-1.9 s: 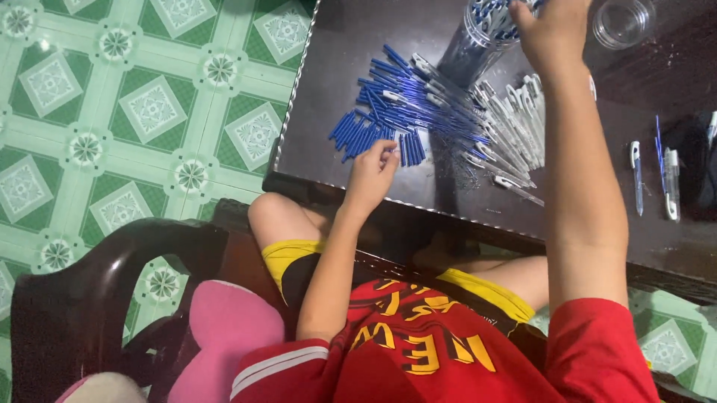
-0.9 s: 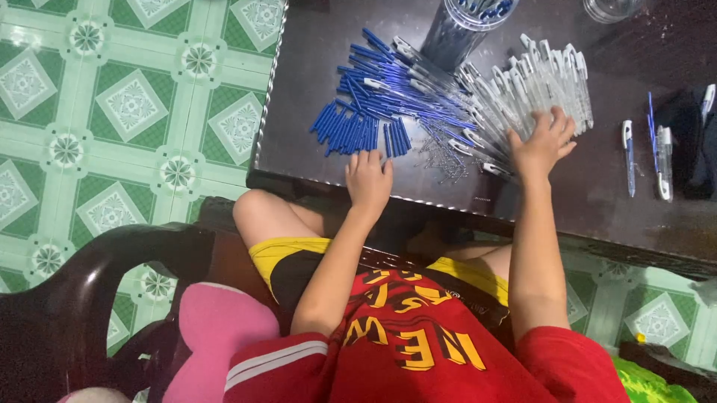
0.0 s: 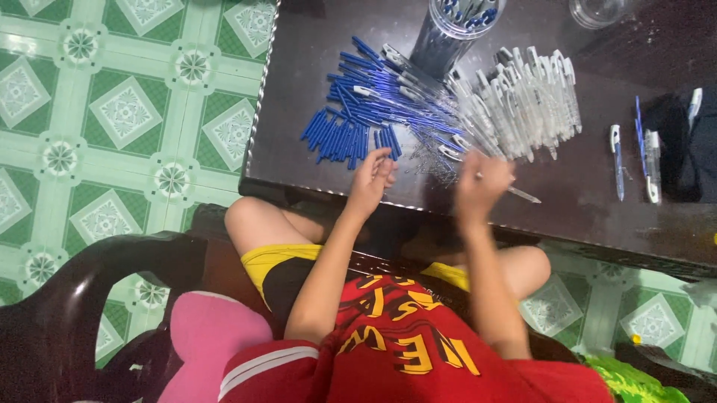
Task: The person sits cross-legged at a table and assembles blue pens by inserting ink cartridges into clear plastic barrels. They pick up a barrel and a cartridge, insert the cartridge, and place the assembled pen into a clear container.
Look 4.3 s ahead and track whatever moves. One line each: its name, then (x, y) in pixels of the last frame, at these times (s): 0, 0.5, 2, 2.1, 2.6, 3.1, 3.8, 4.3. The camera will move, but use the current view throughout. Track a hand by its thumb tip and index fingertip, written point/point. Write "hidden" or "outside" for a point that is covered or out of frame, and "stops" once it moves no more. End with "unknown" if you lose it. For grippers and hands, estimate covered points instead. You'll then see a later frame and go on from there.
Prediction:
clear pen barrel with white clip: hidden (375, 175) (420, 186) (417, 182) (417, 178) (390, 175) (390, 177) (404, 182)
thin blue ink cartridge: hidden hidden (440, 135) (442, 137) (469, 145) hidden hidden hidden
left hand: (387, 160)/(389, 151) (376, 159)/(372, 142) (434, 172)/(437, 173) (423, 164)/(432, 166) (424, 173)/(432, 149) (390, 167)/(401, 157) (391, 175)/(399, 164) (406, 185)/(416, 172)
right hand: (469, 153)/(471, 165) (459, 182)/(463, 178) (460, 149)/(457, 140) (468, 148)/(461, 138) (521, 126)/(505, 129) (452, 182)/(450, 168) (455, 174)/(461, 173) (457, 172)/(459, 165)

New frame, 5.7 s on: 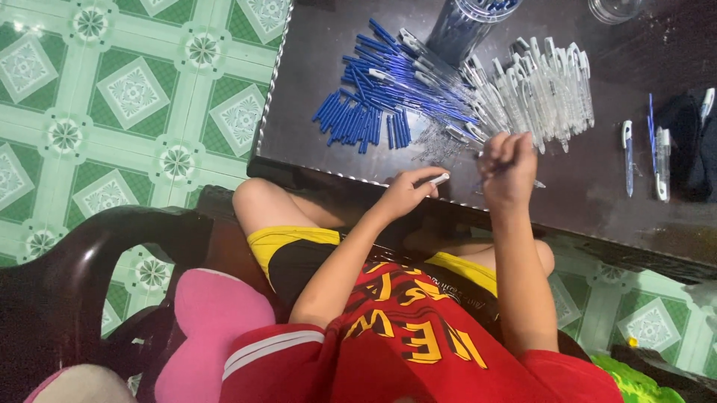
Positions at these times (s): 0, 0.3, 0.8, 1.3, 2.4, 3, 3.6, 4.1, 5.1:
thin blue ink cartridge: hidden (478, 171) (462, 175) (448, 172) (444, 171) (413, 151) (383, 132) (413, 132) (454, 170)
left hand: (433, 186)/(449, 172) (438, 186)/(454, 173) (433, 188)/(447, 173) (430, 183)/(447, 168) (433, 180)/(442, 163) (393, 162)/(401, 167) (377, 148)/(388, 155) (394, 151)/(404, 153) (432, 178)/(443, 179)
right hand: (523, 133)/(502, 161) (551, 126)/(514, 154) (529, 124)/(498, 154) (462, 169)/(464, 173) (463, 174)/(443, 151) (451, 100)/(447, 88) (392, 132)/(401, 126) (438, 126)/(430, 112) (505, 160)/(480, 156)

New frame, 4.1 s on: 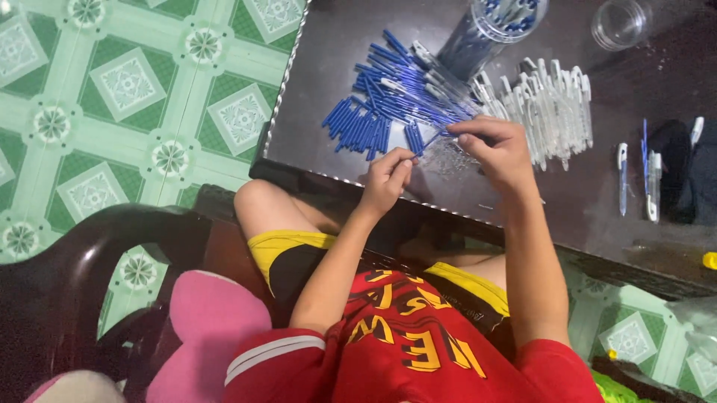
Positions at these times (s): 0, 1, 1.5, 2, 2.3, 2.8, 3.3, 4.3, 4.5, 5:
clear pen barrel with white clip: hidden hidden (427, 227) (436, 213) (429, 222) (434, 226) (432, 228) (429, 228) (436, 225) (480, 183)
thin blue ink cartridge: (429, 143) (472, 183) (486, 195) (486, 189) (482, 197) (446, 221) (424, 238) (419, 236) (427, 230) (471, 185)
short blue pen plunger: hidden hidden (522, 176) (532, 169) (530, 173) (495, 186) hidden hidden (482, 191) (539, 178)
left hand: (408, 160)/(418, 163) (448, 190)/(458, 191) (464, 206)/(471, 216) (465, 196)/(470, 208) (469, 201)/(478, 210) (476, 176)/(492, 191) (458, 152)/(483, 174) (456, 147)/(483, 161) (478, 159)/(492, 156) (460, 191)/(472, 180)
right hand: (457, 140)/(449, 126) (526, 177)/(501, 172) (526, 177)/(513, 180) (523, 176)/(517, 176) (540, 164)/(515, 170) (473, 197)/(493, 175) (472, 181)/(487, 176) (459, 205)/(468, 194) (475, 196)/(491, 189) (543, 176)/(550, 180)

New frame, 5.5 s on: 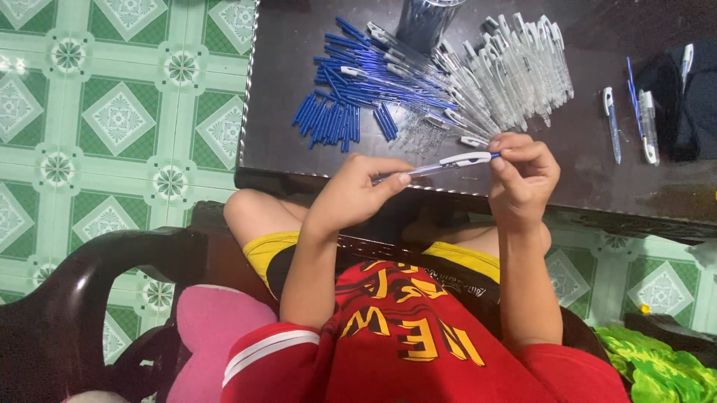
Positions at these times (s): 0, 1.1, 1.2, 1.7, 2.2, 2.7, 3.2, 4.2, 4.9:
clear pen barrel with white clip: (436, 168) (432, 201) (429, 197) (440, 144) hidden hidden hidden (353, 163) (377, 158)
thin blue ink cartridge: (428, 169) (423, 202) (419, 198) (433, 149) hidden hidden hidden hidden hidden
short blue pen plunger: (493, 156) (494, 194) (492, 190) (493, 119) hidden hidden hidden hidden hidden
left hand: (408, 179)/(422, 173) (399, 212)/(413, 205) (397, 206)/(410, 204) (414, 162)/(423, 149) (357, 150)/(346, 148) (354, 145)/(349, 147) (354, 146)/(348, 147) (356, 149)/(352, 130) (388, 162)/(379, 121)
right hand: (492, 158)/(506, 158) (492, 196)/(505, 194) (490, 193)/(501, 189) (488, 114)/(496, 112) outside outside (478, 97)/(484, 96) (400, 149)/(396, 141) (395, 121)/(396, 119)

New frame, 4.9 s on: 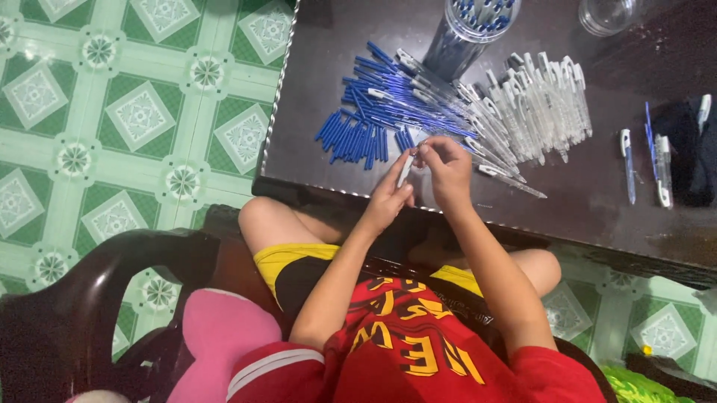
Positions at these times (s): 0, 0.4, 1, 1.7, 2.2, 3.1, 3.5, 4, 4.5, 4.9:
clear pen barrel with white clip: (402, 179) (419, 182) (396, 181) (368, 179) (370, 175) (389, 181) (401, 196) (397, 204) hidden hidden
thin blue ink cartridge: hidden hidden hidden hidden hidden (434, 132) (416, 170) (410, 189) (371, 177) (364, 177)
left hand: (412, 184)/(408, 144) (423, 192)/(431, 158) (399, 189)/(398, 160) (374, 177)/(367, 162) (376, 174)/(374, 157) (400, 188)/(396, 166) (409, 203)/(407, 182) (401, 203)/(415, 190) (373, 183)/(380, 190) (366, 184)/(374, 191)
right hand: (423, 146)/(424, 144) (439, 152)/(441, 154) (421, 147)/(422, 143) (404, 99)/(404, 93) (402, 97)/(406, 95) (422, 140)/(430, 143) (409, 180)/(415, 185) (399, 204)/(411, 202) (404, 262)/(414, 243) (428, 145)/(429, 143)

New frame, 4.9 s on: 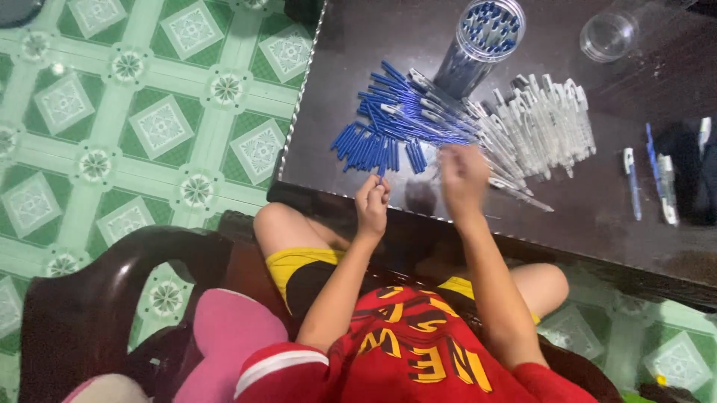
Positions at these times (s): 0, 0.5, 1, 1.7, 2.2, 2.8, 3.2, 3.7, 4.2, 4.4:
clear pen barrel with white clip: hidden hidden hidden hidden hidden (408, 235) (408, 226) (411, 216) (427, 203) (448, 185)
thin blue ink cartridge: (380, 179) (385, 178) (390, 182) (436, 187) (439, 187) (423, 211) (403, 237) (419, 218) (436, 197) (442, 189)
short blue pen plunger: hidden hidden (416, 153) (466, 165) (467, 163) (444, 175) (447, 177) (451, 178) (455, 180) (490, 165)
left hand: (382, 185)/(388, 192) (385, 184)/(388, 200) (391, 186)/(393, 199) (430, 193)/(427, 207) (436, 192)/(434, 207) (433, 189)/(440, 195) (420, 177)/(429, 159) (418, 171)/(429, 157) (432, 191)/(435, 157) (433, 193)/(439, 175)
right hand: (441, 151)/(443, 149) (414, 158)/(420, 155) (413, 153)/(412, 159) (465, 161)/(466, 160) (462, 164)/(461, 160) (440, 180)/(445, 156) (427, 188)/(426, 180) (425, 202)/(426, 184) (449, 183)/(457, 173) (488, 165)/(498, 161)

